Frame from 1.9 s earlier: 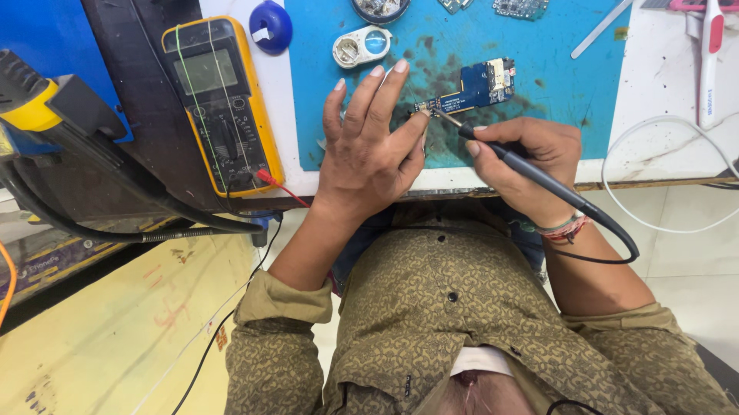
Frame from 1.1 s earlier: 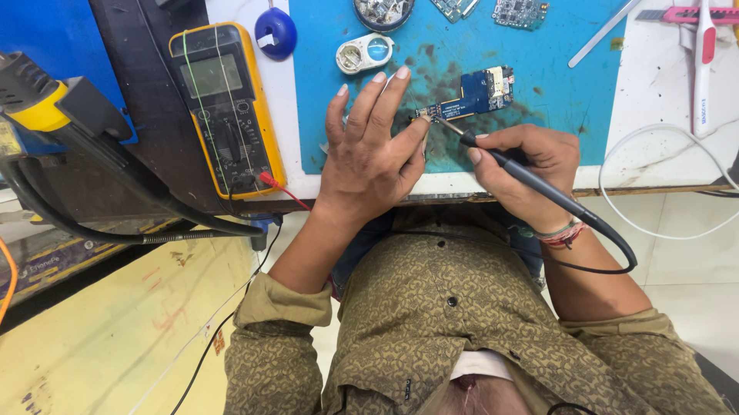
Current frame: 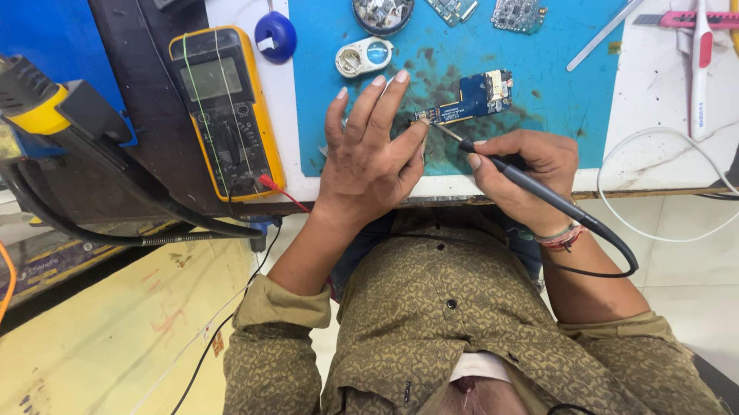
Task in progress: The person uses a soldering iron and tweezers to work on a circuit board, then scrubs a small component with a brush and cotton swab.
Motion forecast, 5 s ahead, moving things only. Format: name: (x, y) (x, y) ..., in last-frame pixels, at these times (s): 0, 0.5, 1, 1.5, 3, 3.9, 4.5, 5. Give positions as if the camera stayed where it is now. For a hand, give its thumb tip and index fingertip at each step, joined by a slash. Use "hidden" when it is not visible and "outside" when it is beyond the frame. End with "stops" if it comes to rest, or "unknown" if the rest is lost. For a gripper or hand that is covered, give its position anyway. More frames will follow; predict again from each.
black soldering iron: (522, 179) (518, 179) (520, 178) (519, 177) (517, 175) (501, 145) (526, 165) (528, 171)
blue L-shaped circuit board: (469, 104) (468, 103) (468, 103) (467, 104) (469, 101) (469, 114) (451, 140) (453, 140)
left hand: (419, 147)/(422, 126) (416, 148)/(421, 125) (416, 148)/(422, 125) (418, 147)/(421, 126) (417, 146)/(420, 125) (423, 146)/(418, 126) (418, 143)/(410, 115) (423, 145)/(420, 115)
right hand: (474, 155)/(481, 147) (472, 156)/(479, 148) (473, 156)/(479, 146) (473, 154)/(479, 145) (472, 150)/(478, 142) (476, 134)/(489, 96) (493, 139)/(501, 123) (476, 144)/(485, 136)

